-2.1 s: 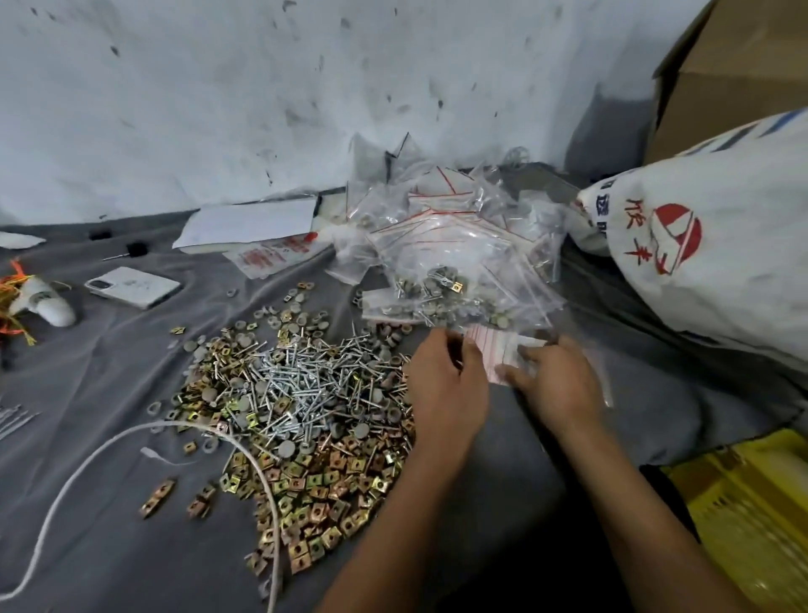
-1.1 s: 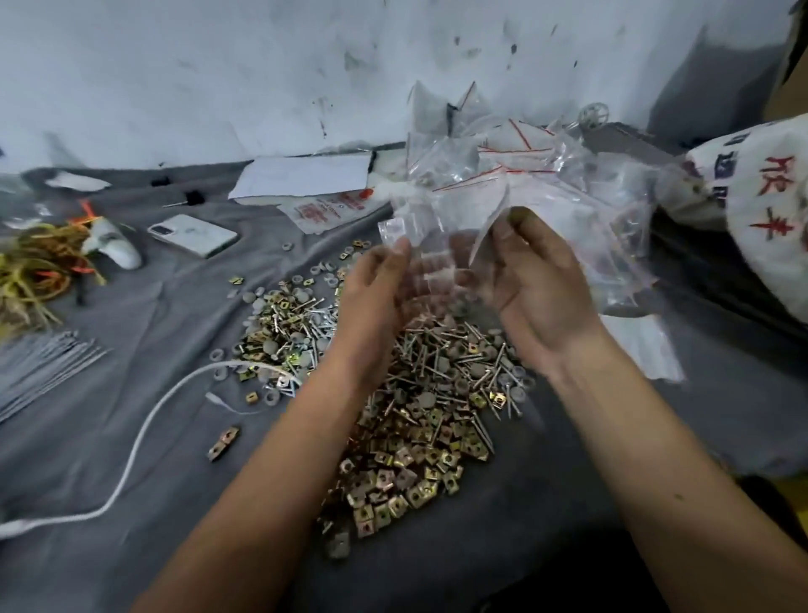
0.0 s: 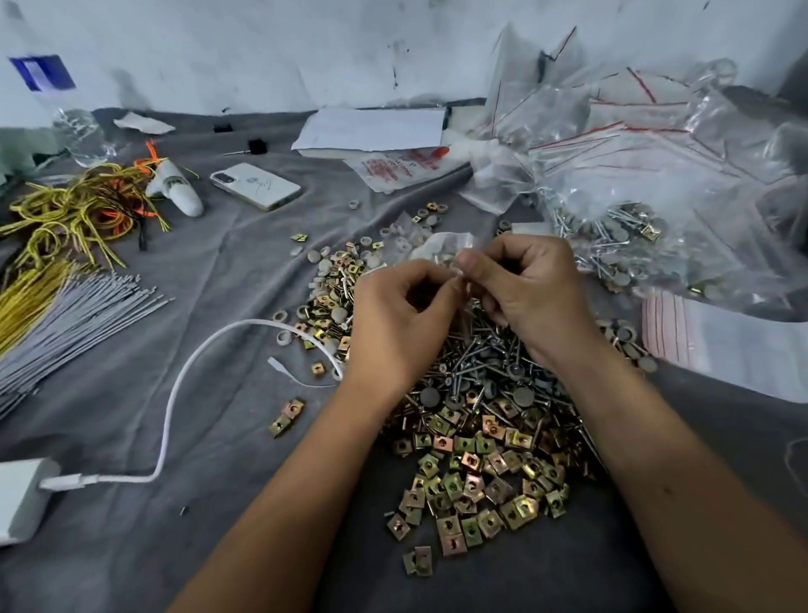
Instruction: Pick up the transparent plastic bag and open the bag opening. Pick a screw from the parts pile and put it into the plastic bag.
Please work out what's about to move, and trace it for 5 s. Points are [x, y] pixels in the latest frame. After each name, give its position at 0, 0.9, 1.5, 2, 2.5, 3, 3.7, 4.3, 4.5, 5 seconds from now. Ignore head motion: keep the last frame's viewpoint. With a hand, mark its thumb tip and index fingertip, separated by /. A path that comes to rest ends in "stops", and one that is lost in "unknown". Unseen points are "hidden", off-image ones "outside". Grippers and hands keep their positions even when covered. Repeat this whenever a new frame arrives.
small transparent zip bag: [444, 250] [449, 251] [438, 250] [422, 259] [347, 216] [404, 279] [421, 275] [404, 266] [408, 265] [423, 262]
silver screw: hidden hidden hidden hidden hidden [458, 259] [428, 272] hidden hidden hidden
left hand: [457, 282]/[461, 295] [438, 272]/[439, 282] [447, 276]/[422, 270] [384, 274]/[379, 266] [309, 219]/[318, 222] [386, 280]/[401, 267] [405, 271]/[411, 263] [381, 266]/[386, 261] [389, 270]/[394, 264] [410, 274]/[415, 274]
right hand: [457, 251]/[471, 276] [447, 261]/[451, 290] [465, 270]/[481, 273] [470, 260]/[478, 259] [423, 309]/[452, 291] [460, 268]/[461, 259] [427, 278]/[437, 266] [430, 308]/[443, 291] [439, 289]/[448, 283] [442, 274]/[444, 255]

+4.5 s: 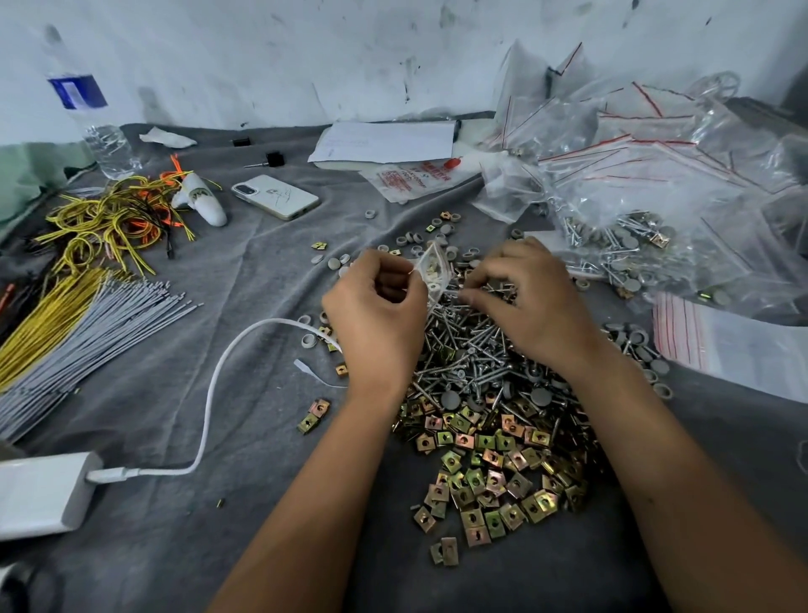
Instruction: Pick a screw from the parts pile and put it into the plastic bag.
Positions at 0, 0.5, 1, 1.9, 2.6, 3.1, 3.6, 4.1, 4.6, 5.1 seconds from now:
small transparent zip bag: [433, 270] [447, 268] [437, 272] [452, 270] [431, 266] [434, 268] [452, 272] [448, 270] [438, 262] [416, 260]
left hand: [411, 275]/[415, 270] [430, 280]/[436, 279] [411, 274]/[415, 270] [432, 277]/[436, 276] [403, 270]/[409, 267] [410, 274]/[414, 269] [430, 278]/[435, 281] [422, 276]/[427, 276] [410, 265]/[413, 263] [387, 265]/[389, 262]
right hand: [458, 294]/[466, 288] [461, 279]/[463, 261] [448, 310]/[458, 288] [459, 277]/[469, 263] [453, 311]/[455, 288] [481, 266]/[479, 264] [469, 264]/[466, 258] [486, 248]/[496, 244] [446, 289]/[433, 272] [443, 402]/[432, 383]

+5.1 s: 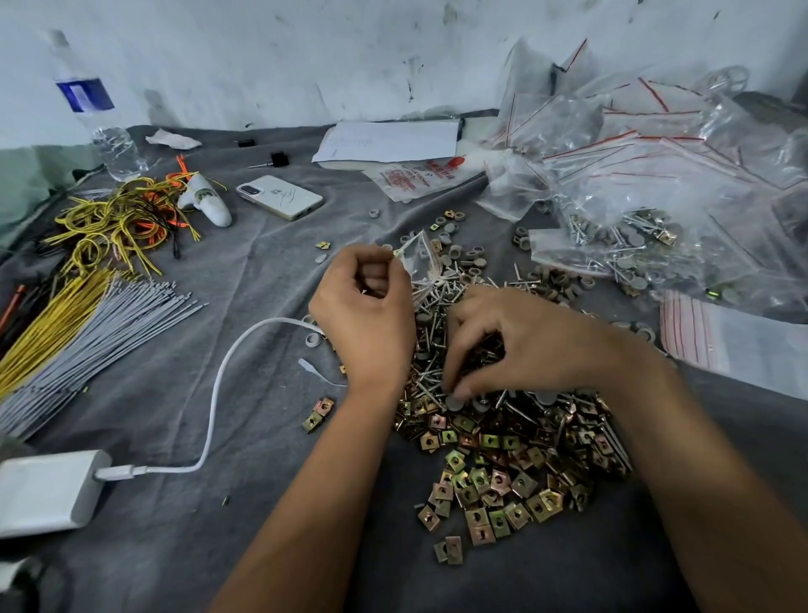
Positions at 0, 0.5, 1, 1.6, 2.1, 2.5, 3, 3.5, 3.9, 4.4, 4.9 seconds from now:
small transparent zip bag: [419, 259] [417, 259] [414, 263] [445, 269] [453, 270] [420, 260] [416, 262] [394, 261] [435, 269] [443, 277] [414, 265]
left hand: [390, 264]/[392, 262] [390, 266]/[392, 264] [386, 265]/[389, 263] [425, 275]/[430, 273] [433, 277]/[437, 275] [396, 267]/[403, 262] [394, 264]/[398, 261] [375, 260]/[378, 259] [418, 273]/[421, 268] [422, 268]/[427, 262] [385, 267]/[390, 260]
right hand: [446, 401]/[436, 382] [437, 400]/[438, 385] [460, 297]/[437, 295] [472, 288]/[468, 265] [474, 282]/[471, 275] [461, 271]/[486, 307] [411, 421]/[399, 391] [397, 401]/[405, 388] [450, 288]/[444, 268] [455, 293]/[447, 267] [408, 348]/[420, 332]

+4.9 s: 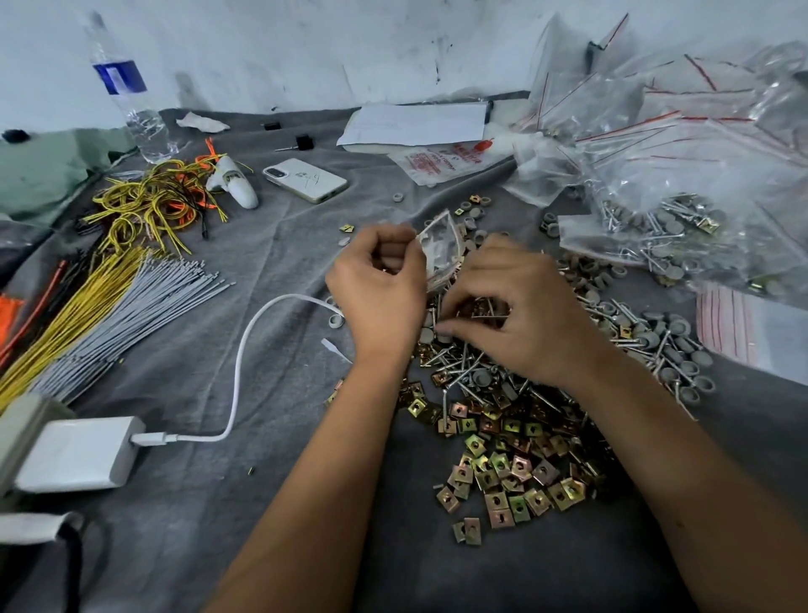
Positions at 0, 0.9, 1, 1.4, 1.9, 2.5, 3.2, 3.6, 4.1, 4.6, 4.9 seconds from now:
small transparent zip bag: [439, 248] [426, 248] [429, 247] [442, 249] [473, 255] [482, 255] [477, 247] [483, 250] [483, 257] [472, 249] [468, 269]
left hand: [410, 249]/[415, 241] [399, 246]/[402, 237] [400, 247]/[403, 239] [415, 249]/[418, 243] [447, 258]/[455, 253] [458, 261]/[464, 260] [460, 259]/[465, 254] [469, 265]/[472, 257] [468, 262]/[471, 254] [447, 254]/[453, 245] [441, 251]/[450, 242]
right hand: [432, 330]/[444, 314] [411, 386]/[422, 369] [425, 358]/[423, 343] [479, 283]/[473, 274] [498, 250]/[497, 259] [508, 244]/[508, 244] [496, 260]/[485, 242] [492, 269]/[487, 258] [496, 258]/[495, 235] [486, 259]/[494, 250] [483, 274]/[477, 256]

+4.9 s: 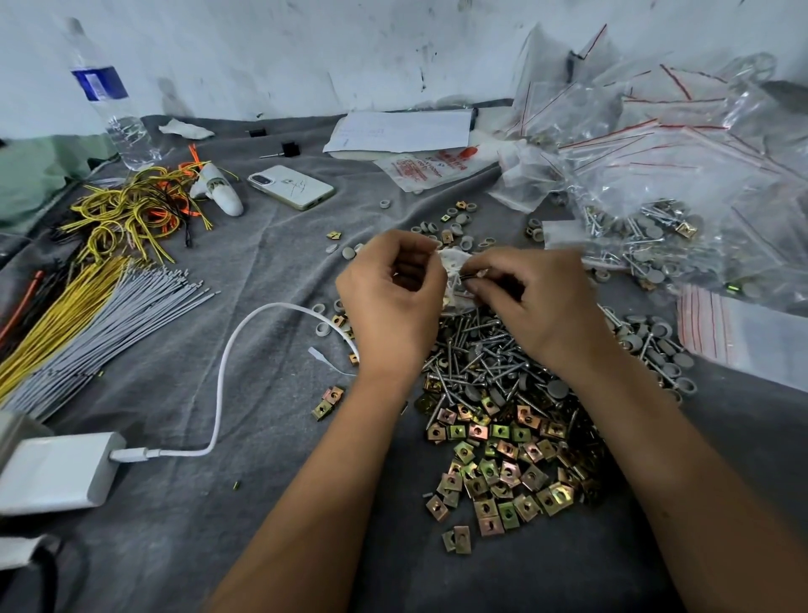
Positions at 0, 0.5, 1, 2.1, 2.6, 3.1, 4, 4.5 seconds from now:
small transparent zip bag: [454, 276] [458, 271] [452, 267] [451, 268] [452, 267] [456, 266] [406, 247] [449, 255]
left hand: [428, 258]/[436, 249] [426, 265]/[437, 257] [419, 266]/[428, 257] [420, 266]/[427, 258] [421, 267]/[429, 259] [426, 262]/[433, 256] [380, 247]/[383, 243] [427, 256]/[431, 251]
right hand: [470, 280]/[463, 262] [489, 244]/[486, 236] [465, 218]/[450, 211] [444, 225]/[434, 228] [461, 232]/[461, 216] [491, 245]/[486, 230] [518, 273]/[512, 269] [537, 277]/[530, 261]

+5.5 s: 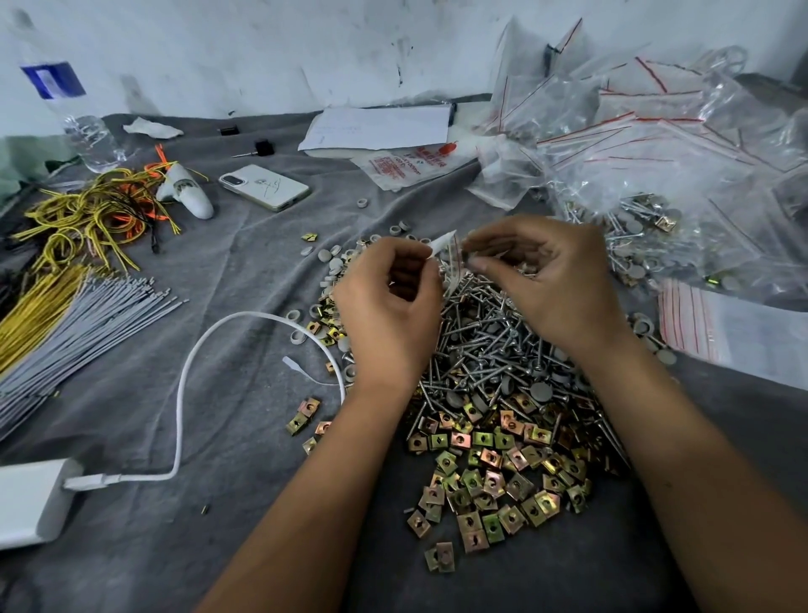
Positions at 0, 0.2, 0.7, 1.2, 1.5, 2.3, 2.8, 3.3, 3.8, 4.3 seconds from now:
right hand: [472, 260]/[472, 235] [513, 247]/[504, 233] [507, 272]/[507, 271] [528, 285]/[523, 279] [497, 249]/[495, 238] [484, 260]/[480, 249] [483, 281]/[480, 276] [473, 278]/[480, 261] [447, 279]/[446, 230] [498, 263]/[496, 255]

